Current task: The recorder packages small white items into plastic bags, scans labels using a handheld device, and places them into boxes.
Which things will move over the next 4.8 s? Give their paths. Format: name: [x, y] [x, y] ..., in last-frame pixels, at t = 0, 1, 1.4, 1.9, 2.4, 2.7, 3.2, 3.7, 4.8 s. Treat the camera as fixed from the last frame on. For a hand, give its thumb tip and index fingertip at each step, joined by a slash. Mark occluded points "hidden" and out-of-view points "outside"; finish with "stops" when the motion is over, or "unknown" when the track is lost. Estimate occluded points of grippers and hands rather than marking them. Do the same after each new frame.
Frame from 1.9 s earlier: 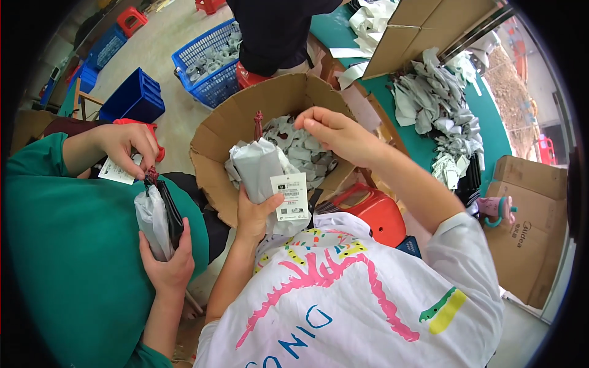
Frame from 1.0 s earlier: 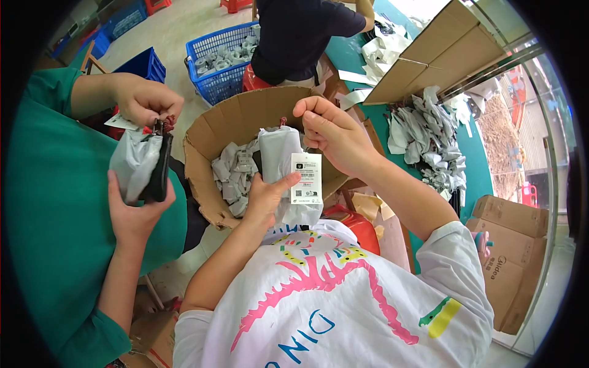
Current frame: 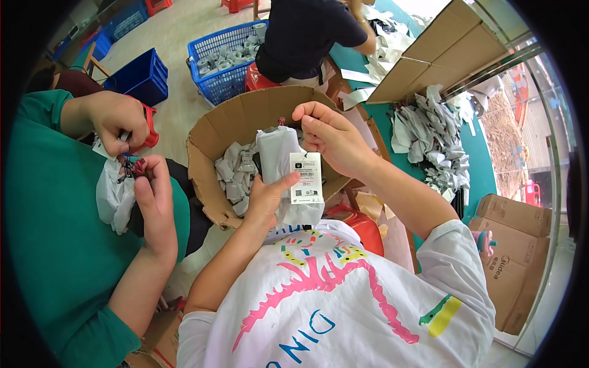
black and white-wrapped pouch set with red cord: [280, 167] [273, 163] [270, 161] [269, 171] [269, 173] [268, 173] [271, 160] [267, 159] [243, 206]
white barcode hang tag: [306, 178] [295, 174] [298, 169] [297, 191] [295, 195] [294, 198] [301, 185] [299, 184] [287, 234]
left hand: [297, 175]/[289, 165] [293, 176]/[284, 164] [290, 180]/[283, 168] [287, 190]/[280, 177] unknown

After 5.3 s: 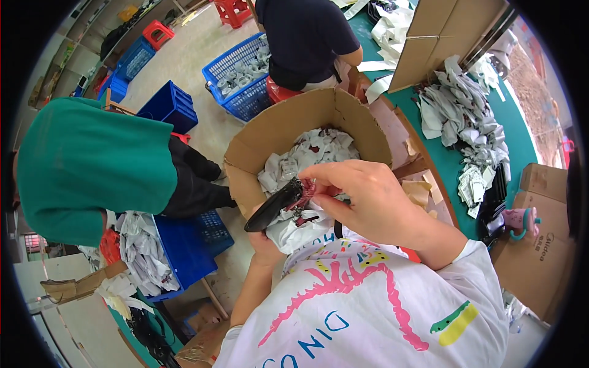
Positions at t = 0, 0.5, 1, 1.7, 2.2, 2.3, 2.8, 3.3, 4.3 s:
black and white-wrapped pouch set with red cord: [290, 216] [299, 227] [313, 231] [336, 234] [331, 222] [329, 222] [327, 221] [315, 228] [310, 227]
left hand: [301, 225]/[275, 196] [296, 226]/[274, 217] [308, 233]/[290, 221] [341, 253]/[324, 220] [344, 252]/[327, 210] [343, 253]/[326, 211] [342, 253]/[332, 220] [334, 256]/[324, 231] [329, 259]/[322, 229]
right hand: [324, 198]/[310, 179] [329, 218]/[300, 208] [345, 223]/[320, 219] [365, 227]/[357, 227] [353, 215]/[342, 208] [352, 213]/[340, 206] [348, 198]/[330, 198] [355, 209]/[363, 208] [338, 213]/[337, 206]

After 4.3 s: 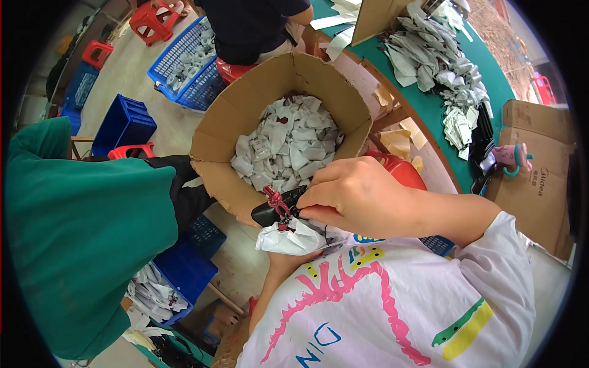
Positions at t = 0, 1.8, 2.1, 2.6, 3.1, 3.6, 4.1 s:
black and white-wrapped pouch set with red cord: [289, 226] [262, 239] [265, 242] [270, 233] [263, 219] [258, 222] [267, 207]
white barcode hang tag: hidden [283, 274] [284, 276] [286, 271] [291, 252] [288, 261] [298, 229]
left hand: [320, 248]/[304, 218] [278, 246]/[261, 201] [264, 220]/[261, 190] [270, 264]/[261, 199] [278, 251]/[262, 199] [273, 257]/[259, 205] [286, 235]/[269, 195]
right hand: [315, 213]/[312, 205] [275, 214]/[270, 218] [288, 220]/[278, 225] [294, 215]/[290, 216] [285, 183]/[279, 177] [272, 180]/[275, 172] [267, 156]/[271, 154]

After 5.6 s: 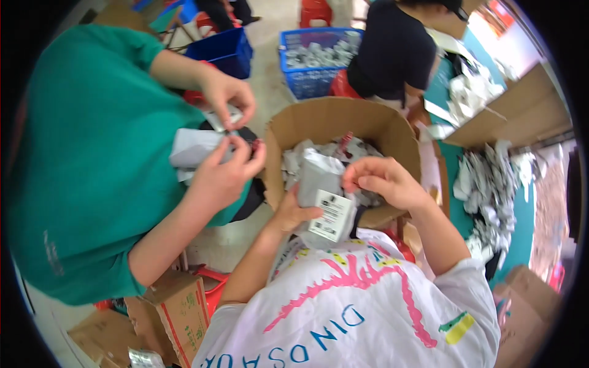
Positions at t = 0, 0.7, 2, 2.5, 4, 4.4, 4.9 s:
black and white-wrapped pouch set with red cord: [322, 187] [324, 179] [340, 170] [356, 140] [373, 214] [366, 212] [364, 213]
white barcode hang tag: [330, 215] [331, 209] [327, 190] [340, 143] [346, 235] [342, 233] [345, 230]
left hand: [321, 212]/[323, 181] [326, 205]/[325, 178] [326, 187]/[330, 152] [350, 177]/[349, 145] [353, 221]/[353, 223] [349, 219]/[349, 221] [349, 216]/[349, 219]
right hand: [356, 188]/[345, 179] [364, 170]/[359, 166] [353, 170]/[350, 182] [367, 142]/[362, 148] [382, 218]/[378, 211] [373, 222]/[367, 212] [363, 216]/[362, 208]

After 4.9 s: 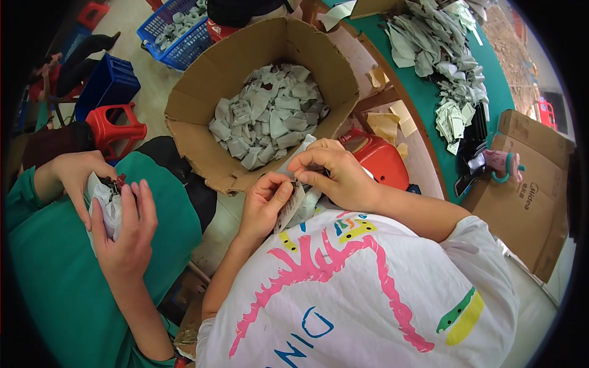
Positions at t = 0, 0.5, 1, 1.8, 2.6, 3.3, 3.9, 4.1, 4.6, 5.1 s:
black and white-wrapped pouch set with red cord: [302, 175] [301, 176] [300, 176] [287, 182] [281, 183] [278, 176] [269, 167] [262, 162] [244, 176] [221, 165]
white barcode hang tag: [291, 206] [291, 206] [298, 207] [303, 214] [304, 212] [299, 208] [296, 198] [286, 202] [263, 198] [257, 165]
left hand: [288, 183]/[291, 186] [288, 182]/[292, 183] [295, 188]/[295, 189] [296, 196]/[294, 197] [294, 197]/[294, 198] [294, 196]/[289, 191] [292, 192]/[284, 179] [272, 185]/[263, 171] [238, 181]/[254, 158] [216, 178]/[222, 140]
right hand: [301, 180]/[296, 171] [302, 178]/[298, 170] [305, 178]/[299, 169] [305, 187]/[299, 177] [301, 191]/[297, 186] [309, 178]/[304, 168] [296, 168]/[296, 158] [292, 167]/[292, 156] [259, 165]/[264, 152] [261, 127]/[256, 114]

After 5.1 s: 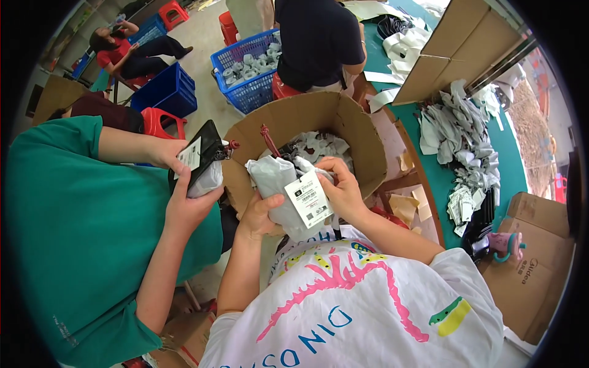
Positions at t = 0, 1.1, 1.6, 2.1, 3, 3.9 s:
black and white-wrapped pouch set with red cord: [283, 191] [291, 183] [290, 187] [268, 189] [264, 187] [269, 184]
white barcode hang tag: [309, 200] [337, 172] [296, 132] [274, 162] hidden hidden
left hand: [280, 198]/[288, 175] [298, 214]/[305, 200] [296, 226]/[305, 221] [269, 210]/[287, 200] [251, 213]/[271, 192] [236, 216]/[252, 205]
right hand: [320, 173]/[318, 164] [347, 171]/[332, 167] [311, 140]/[300, 133] [284, 170]/[276, 167] [292, 170]/[285, 174] [301, 198]/[283, 184]

